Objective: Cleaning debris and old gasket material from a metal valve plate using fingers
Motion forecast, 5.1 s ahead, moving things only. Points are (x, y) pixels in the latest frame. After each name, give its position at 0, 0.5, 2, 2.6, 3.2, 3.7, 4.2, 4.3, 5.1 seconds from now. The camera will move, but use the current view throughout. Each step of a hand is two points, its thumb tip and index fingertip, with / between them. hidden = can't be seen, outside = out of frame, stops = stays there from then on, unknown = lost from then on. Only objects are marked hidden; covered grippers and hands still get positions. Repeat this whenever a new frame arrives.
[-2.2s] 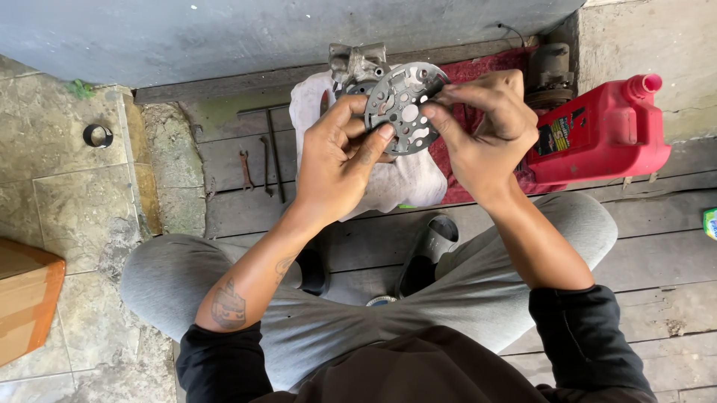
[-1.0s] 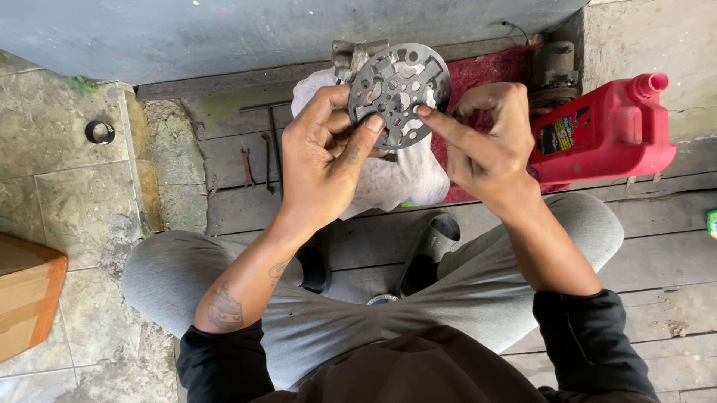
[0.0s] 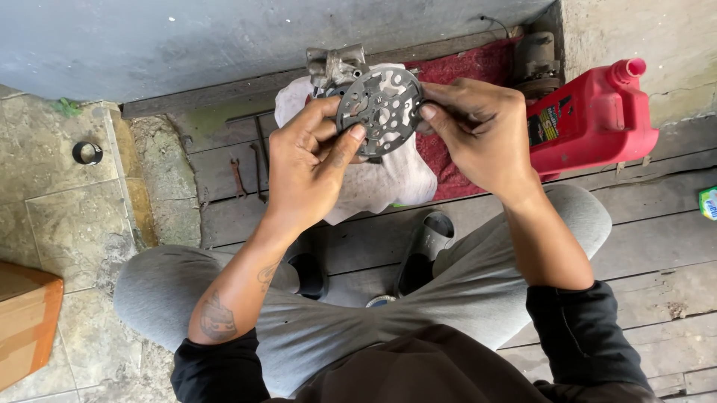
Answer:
round perforated metal valve plate: (381, 112) (385, 118) (397, 140) (376, 127) (377, 142) (378, 127) (378, 126) (380, 131) (367, 128)
left hand: (361, 128)/(363, 107) (366, 142)/(364, 113) (378, 155)/(383, 122) (361, 135)/(359, 101) (370, 136)/(373, 102) (357, 141)/(356, 103) (356, 138)/(356, 100) (358, 140)/(357, 103) (349, 119)/(349, 87)
right hand: (421, 107)/(417, 95) (415, 103)/(427, 96) (402, 133)/(412, 127) (407, 105)/(416, 75) (396, 105)/(398, 102) (413, 101)/(423, 89) (408, 106)/(414, 98) (417, 95)/(425, 85) (409, 103)/(418, 92)

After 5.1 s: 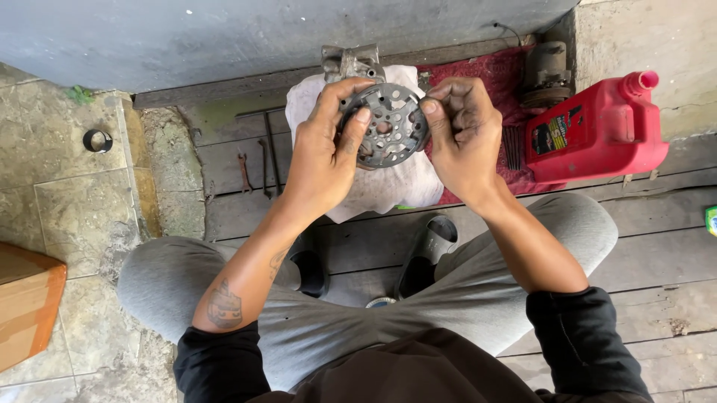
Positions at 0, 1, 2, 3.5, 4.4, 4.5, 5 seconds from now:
round perforated metal valve plate: (384, 125) (371, 128) (364, 98) (365, 109) (363, 108) (366, 110) (375, 118)
left hand: (368, 116)/(370, 84) (374, 140)/(369, 94) (347, 93)/(345, 57) (368, 119)/(352, 63) (363, 112)/(353, 64) (368, 116)/(358, 69) (374, 129)/(371, 81)
right hand: (426, 104)/(436, 93) (407, 111)/(419, 106) (407, 83)/(415, 80) (411, 92)/(421, 75) (403, 84)/(404, 77) (415, 72)/(418, 64) (397, 94)/(407, 73)

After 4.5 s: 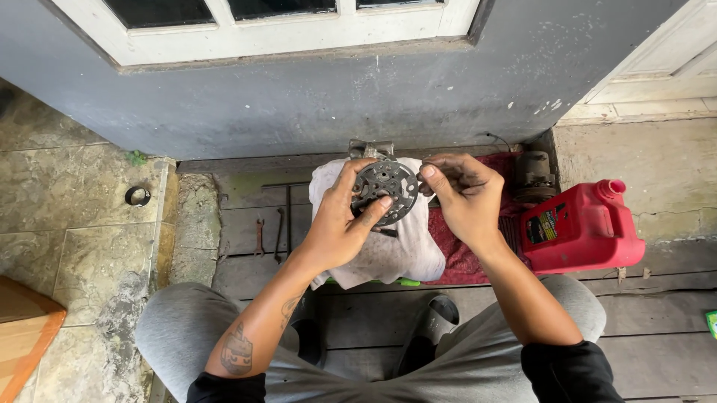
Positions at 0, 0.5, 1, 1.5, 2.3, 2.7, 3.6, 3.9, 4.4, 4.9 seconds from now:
left hand: (386, 198)/(381, 163) (391, 208)/(391, 173) (388, 200)/(372, 161) (372, 183)/(374, 153) (378, 187)/(384, 167) (383, 187)/(390, 167) (383, 195)/(394, 177) (384, 197)/(388, 178) (382, 189)/(383, 158) (377, 186)/(379, 155)
right hand: (424, 168)/(426, 163) (409, 183)/(418, 169) (418, 173)/(419, 175) (424, 169)/(425, 168) (408, 178)/(416, 174) (423, 165)/(430, 168) (432, 158)/(439, 159) (405, 187)/(414, 183) (410, 185)/(421, 182) (420, 181)/(428, 176)

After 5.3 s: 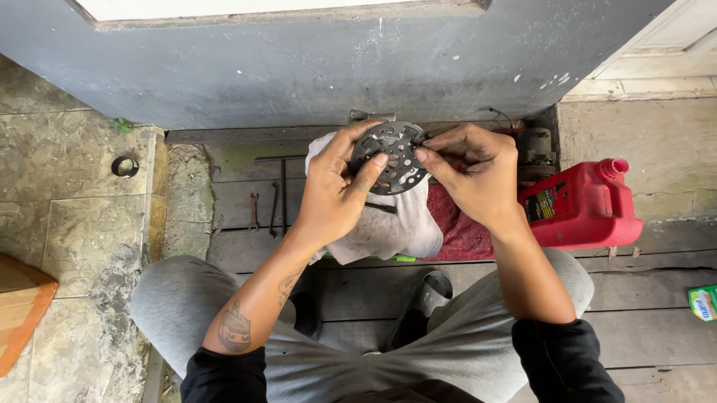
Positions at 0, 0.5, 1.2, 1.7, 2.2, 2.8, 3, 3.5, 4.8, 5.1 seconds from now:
round perforated metal valve plate: (391, 158) (392, 146) (384, 157) (383, 157) (375, 152) (375, 155) (373, 153) (379, 153) (371, 150) (372, 149)
left hand: (382, 155)/(384, 121) (385, 144)/(382, 102) (381, 165)/(379, 123) (389, 163)/(378, 113) (374, 155)/(368, 117) (377, 170)/(368, 123) (373, 155)/(363, 113) (380, 161)/(371, 119) (368, 141)/(364, 112) (367, 138)/(361, 106)
right hand: (421, 153)/(430, 147) (427, 139)/(438, 130) (411, 136)/(424, 127) (413, 152)/(430, 145) (404, 140)/(417, 130) (406, 149)/(419, 143) (415, 137)/(426, 132) (410, 129)/(420, 124) (402, 141)/(413, 136) (424, 126)/(435, 124)

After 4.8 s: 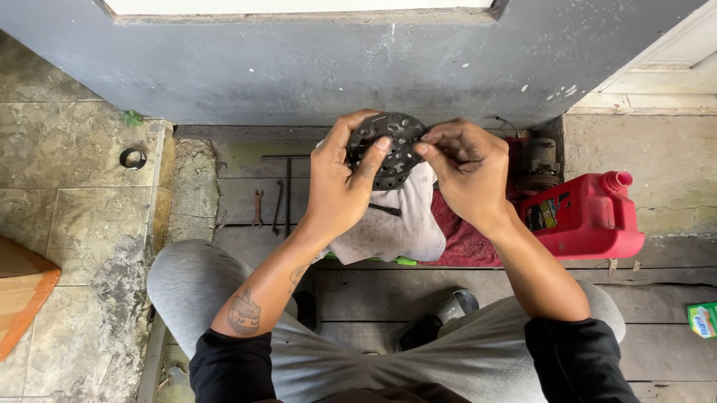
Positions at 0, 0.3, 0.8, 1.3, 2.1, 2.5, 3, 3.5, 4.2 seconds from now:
round perforated metal valve plate: (387, 151) (388, 150) (406, 148) (397, 154) (402, 154) (395, 151) (395, 141) (400, 154) (398, 152)
left hand: (385, 142)/(383, 113) (385, 139)/(381, 108) (409, 165)/(392, 111) (405, 160)/(404, 118) (401, 156)/(400, 122) (392, 147)/(387, 111) (386, 143)/(379, 105) (391, 153)/(396, 117) (389, 145)/(387, 118)
right hand: (417, 144)/(428, 140) (439, 130)/(449, 128) (446, 123)/(456, 122) (420, 147)/(428, 141) (434, 133)/(447, 133) (420, 151)/(433, 147) (450, 122)/(458, 121) (436, 125)/(447, 126) (441, 130)/(449, 130)

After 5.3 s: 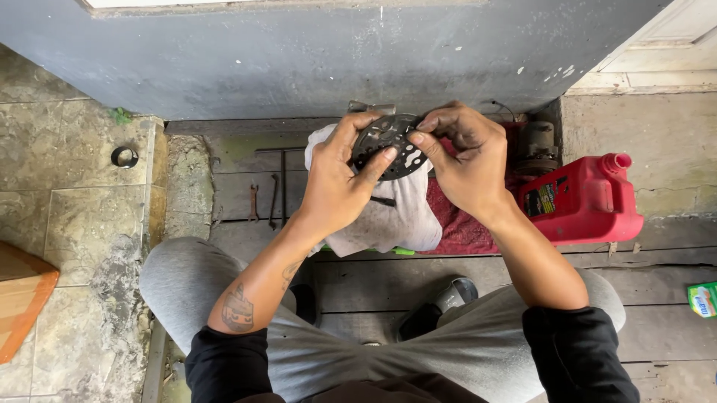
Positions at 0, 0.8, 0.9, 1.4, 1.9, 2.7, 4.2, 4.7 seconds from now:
left hand: (394, 152)/(391, 115) (376, 139)/(366, 96) (377, 140)/(373, 103) (385, 150)/(387, 111) (376, 136)/(380, 116) (390, 152)/(378, 110) (392, 156)/(393, 120) (387, 139)/(386, 117)
right hand: (412, 134)/(423, 131) (415, 124)/(424, 124) (399, 141)/(411, 137) (426, 120)/(434, 117) (399, 136)/(410, 132) (401, 139)/(411, 132) (395, 143)/(406, 141) (437, 114)/(445, 116)

